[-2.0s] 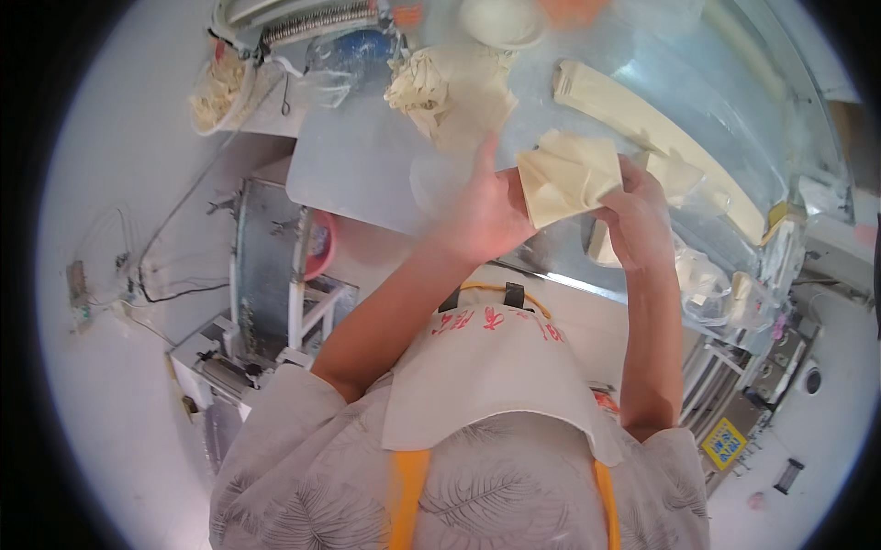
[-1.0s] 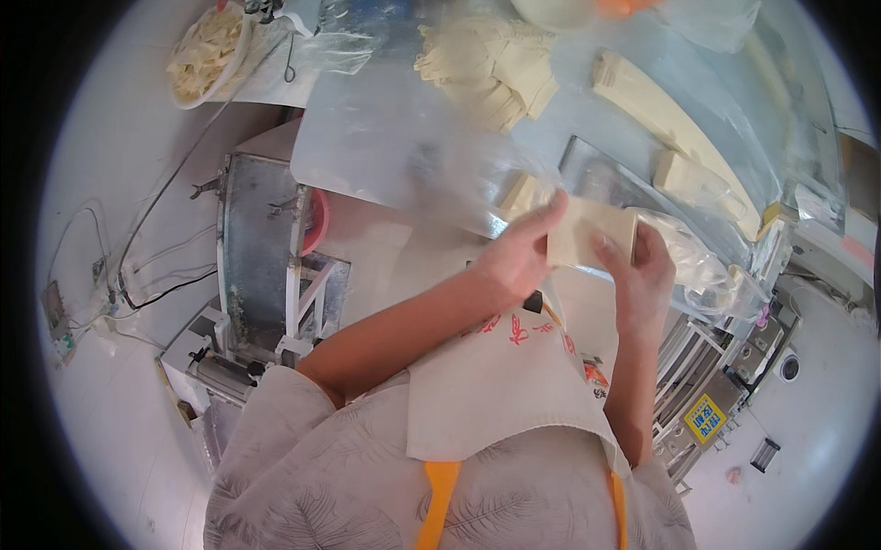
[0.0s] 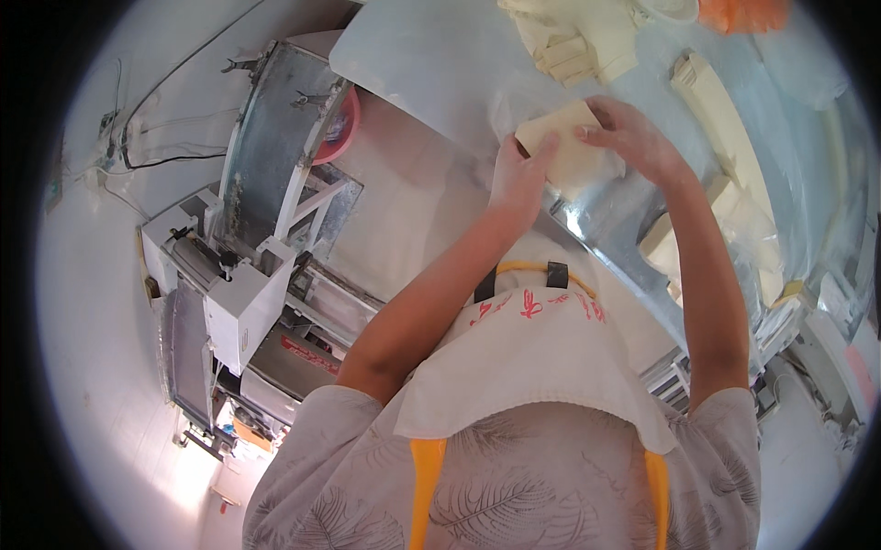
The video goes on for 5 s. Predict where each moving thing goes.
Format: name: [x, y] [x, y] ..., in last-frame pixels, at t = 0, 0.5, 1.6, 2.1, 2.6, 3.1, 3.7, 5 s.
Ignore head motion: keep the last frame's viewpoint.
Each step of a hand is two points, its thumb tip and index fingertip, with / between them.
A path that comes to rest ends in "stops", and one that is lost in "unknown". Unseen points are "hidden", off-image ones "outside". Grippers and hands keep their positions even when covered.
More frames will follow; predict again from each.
stack of square dough wrappers: [562, 137] [589, 37] [543, 131] [538, 125] [548, 129] stops
clear plastic bag for wrappers: [530, 117] [530, 117] [530, 117] [530, 117] [536, 144] [568, 158] [555, 153] [549, 142]
left hand: [553, 132]/[544, 129] [597, 59]/[612, 56] [556, 143]/[543, 124] [540, 126]/[531, 132] [538, 173]/[522, 182] [545, 137]/[560, 110] [572, 125]/[575, 124] [589, 134]/[576, 138]
right hand: [578, 129]/[581, 121] [583, 97]/[609, 49] [557, 123]/[549, 112] [551, 118]/[549, 104] [579, 112]/[594, 122] [597, 140]/[594, 129] [584, 163]/[584, 146] [571, 168]/[582, 143]

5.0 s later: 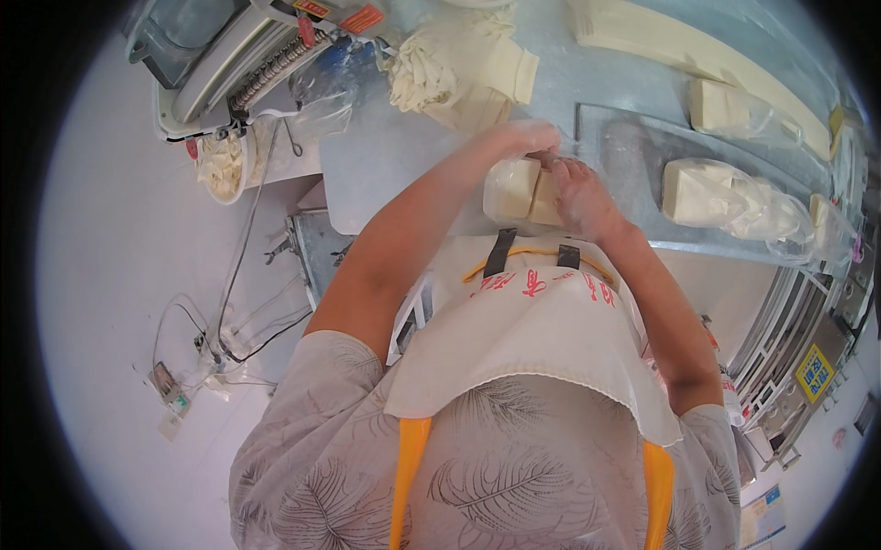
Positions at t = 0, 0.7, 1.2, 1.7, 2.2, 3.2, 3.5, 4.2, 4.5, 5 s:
stack of square dough wrappers: [548, 199] [550, 207] [547, 222] [587, 210] [598, 167] outside outside outside outside outside
left hand: [554, 149]/[550, 157] [555, 136]/[554, 144] [549, 144]/[538, 142] [521, 165]/[576, 156] [587, 151]/[571, 144] [488, 3]/outside outside outside outside outside
right hand: [558, 191]/[552, 163] [557, 211]/[556, 172] [565, 236]/[559, 203] [611, 211]/[611, 170] [612, 174]/[590, 142] outside outside outside outside outside

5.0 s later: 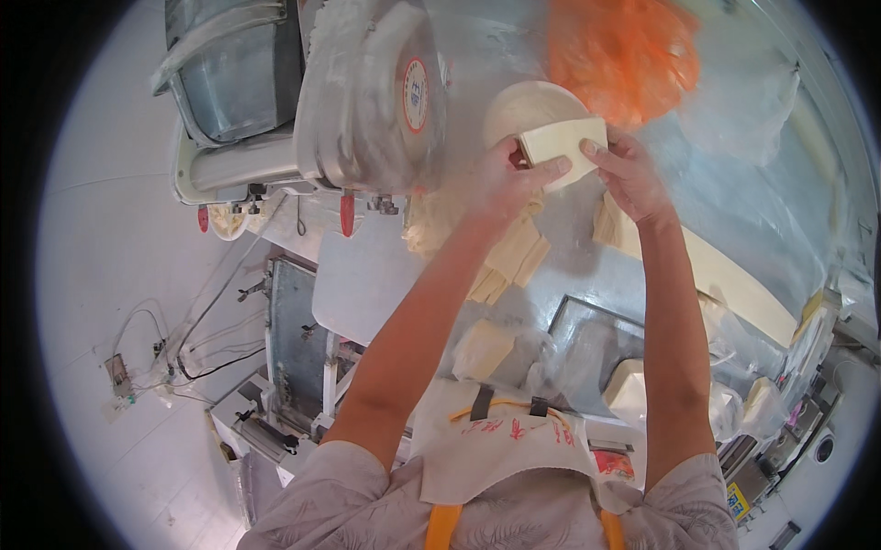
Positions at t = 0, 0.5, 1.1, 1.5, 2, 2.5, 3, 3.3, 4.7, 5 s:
stack of square dough wrappers: [564, 148] [570, 224] [543, 277] [628, 277] [606, 228] [568, 268] [554, 289] [565, 275] [539, 382] [543, 396]
left hand: [564, 165]/[546, 140] [567, 232]/[553, 207] [559, 291]/[538, 266] [588, 335]/[564, 299] [511, 255]/[516, 261] [518, 209]/[575, 231] [587, 219]/[569, 228] [584, 229]/[558, 225] [487, 409]/[464, 370] [509, 406]/[524, 413]
right hand: [586, 144]/[574, 125] [582, 213]/[565, 181] [590, 249]/[534, 246] [670, 249]/[634, 223] [618, 213]/[601, 196] [577, 227]/[596, 250] [660, 295]/[620, 294] [640, 313]/[612, 316] [555, 383]/[555, 352] [550, 391]/[546, 362]

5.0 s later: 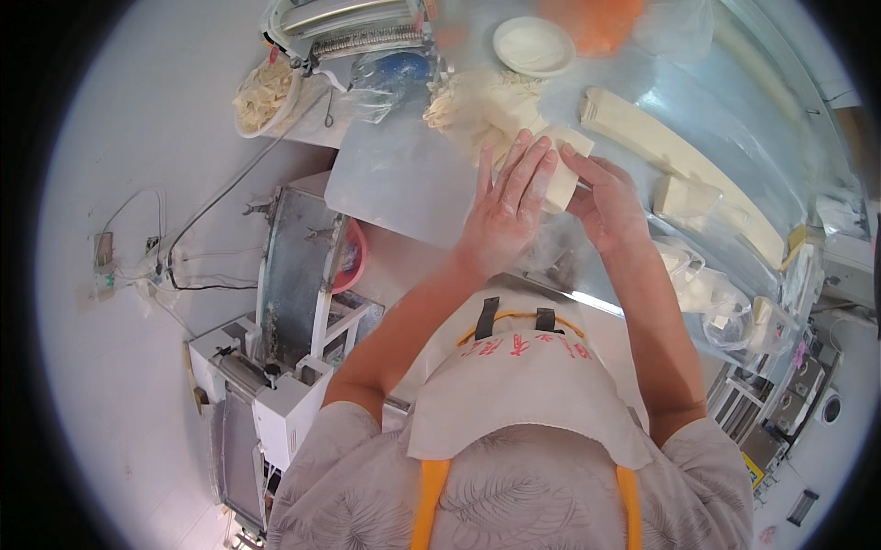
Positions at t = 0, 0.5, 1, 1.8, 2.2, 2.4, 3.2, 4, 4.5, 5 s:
stack of square dough wrappers: [563, 168] [555, 184] [513, 247] [523, 200] [529, 241] [524, 235] [507, 221] [509, 217] stops
clear plastic bag for wrappers: [551, 245] [551, 245] [551, 245] [551, 245] [551, 245] [551, 245] [551, 245] [493, 207] [504, 191] [500, 202]
left hand: [531, 201]/[551, 157] [538, 191]/[549, 153] [506, 233]/[508, 228] [519, 197]/[514, 203] [527, 240]/[527, 238] [518, 237]/[517, 238] [496, 215]/[495, 242] [513, 263]/[504, 256] [468, 176]/[465, 182] [468, 178]/[470, 180]
right hand: [569, 146]/[560, 153] [576, 152]/[563, 162] [564, 205]/[516, 230] [531, 193]/[526, 176] [531, 234]/[527, 220] [527, 226]/[525, 211] [509, 213]/[513, 195] [559, 250]/[555, 248] [563, 232]/[554, 228] [525, 198]/[522, 190]

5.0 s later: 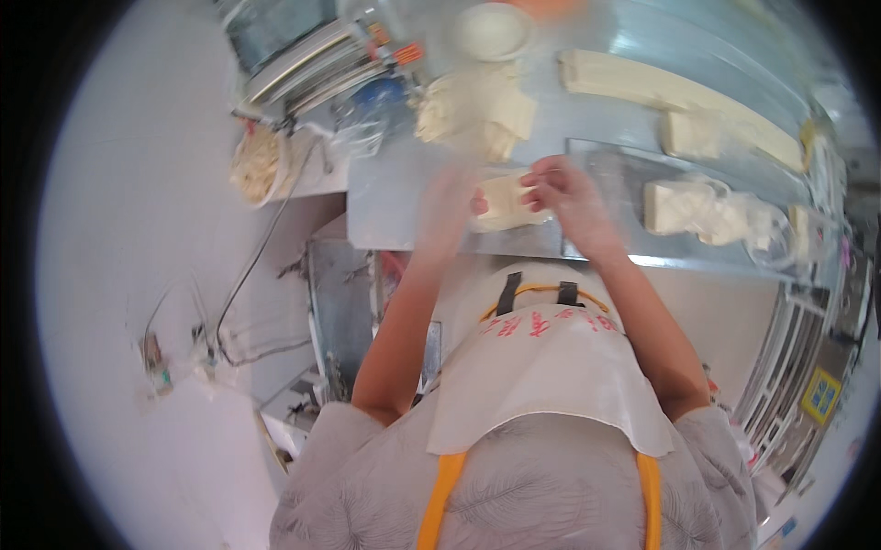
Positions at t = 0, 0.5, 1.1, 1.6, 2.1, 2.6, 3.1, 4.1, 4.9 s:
clear plastic bag for wrappers: [507, 202] [614, 229] [837, 392] [838, 393] [856, 361] [865, 288] [858, 263] [876, 290] [869, 304]
left hand: [474, 182]/[477, 183] [457, 216]/[462, 210] [700, 190]/[728, 193] [722, 199]/[732, 174] [677, 205]/[694, 196] [702, 193]/[705, 184] [687, 194]/[678, 181] [700, 177]/[678, 142] [702, 102]/[693, 109]
right hand: [535, 183]/[529, 176] [539, 213]/[530, 210] [696, 331]/[687, 326] [736, 356]/[732, 351] [756, 337]/[763, 325] [770, 284]/[782, 274] [780, 273]/[783, 263] [784, 286]/[782, 273] [778, 304]/[776, 291]

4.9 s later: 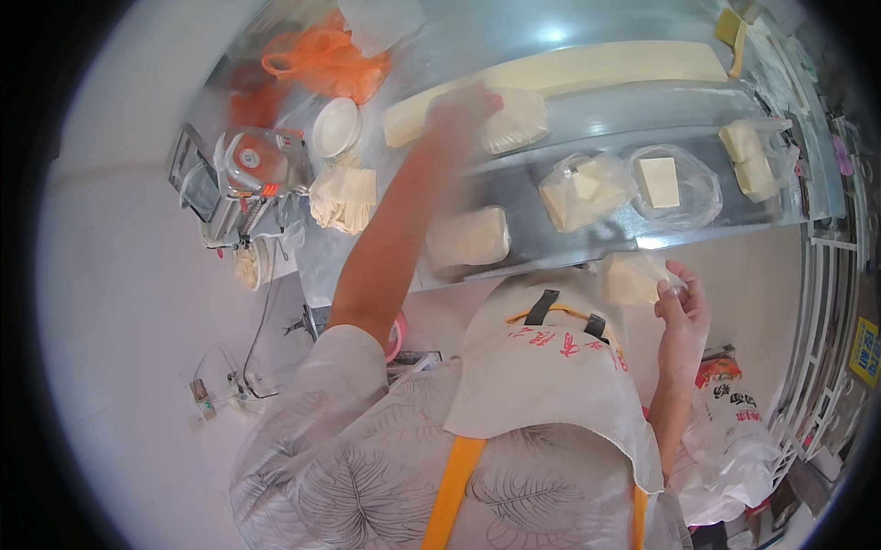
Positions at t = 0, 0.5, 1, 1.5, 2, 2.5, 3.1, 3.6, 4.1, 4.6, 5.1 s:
clear plastic bag for wrappers: [636, 279] [630, 266] [603, 246] [593, 250] [601, 252] [659, 367] [770, 416] [811, 437] [811, 458] [782, 510] [749, 547]
clear bag of dough wrappers: [468, 238] [468, 238] [468, 236] [467, 239] [474, 236] [514, 288] [767, 389] [851, 389] [843, 438] [809, 499] [774, 538]
clear bag of dough wrappers: [511, 120] [463, 184] [464, 189] [458, 191] [460, 191] [499, 238] [783, 339] [860, 373] [847, 435] [809, 501] [772, 542]
clear bag of dough wrappers: [585, 190] [585, 190] [585, 190] [576, 195] [588, 197] [648, 312] [774, 372] [813, 418] [809, 448] [776, 506] [742, 543]
left hand: [482, 91]/[485, 102] [432, 148]/[442, 161] [437, 201]/[433, 210] [438, 213]/[436, 218] [447, 225]/[440, 221] [457, 259]/[453, 249] [775, 328]/[772, 305] [858, 369]/[859, 365] unknown
right hand: [661, 285]/[667, 266] [658, 270]/[664, 251] [588, 213]/[645, 179] [565, 189]/[590, 192] [610, 216]/[614, 232] [686, 348]/[674, 359] [785, 397]/[775, 394] [816, 441]/[809, 437] [809, 466]/[807, 462] [777, 517]/[778, 514] outside/[744, 549]

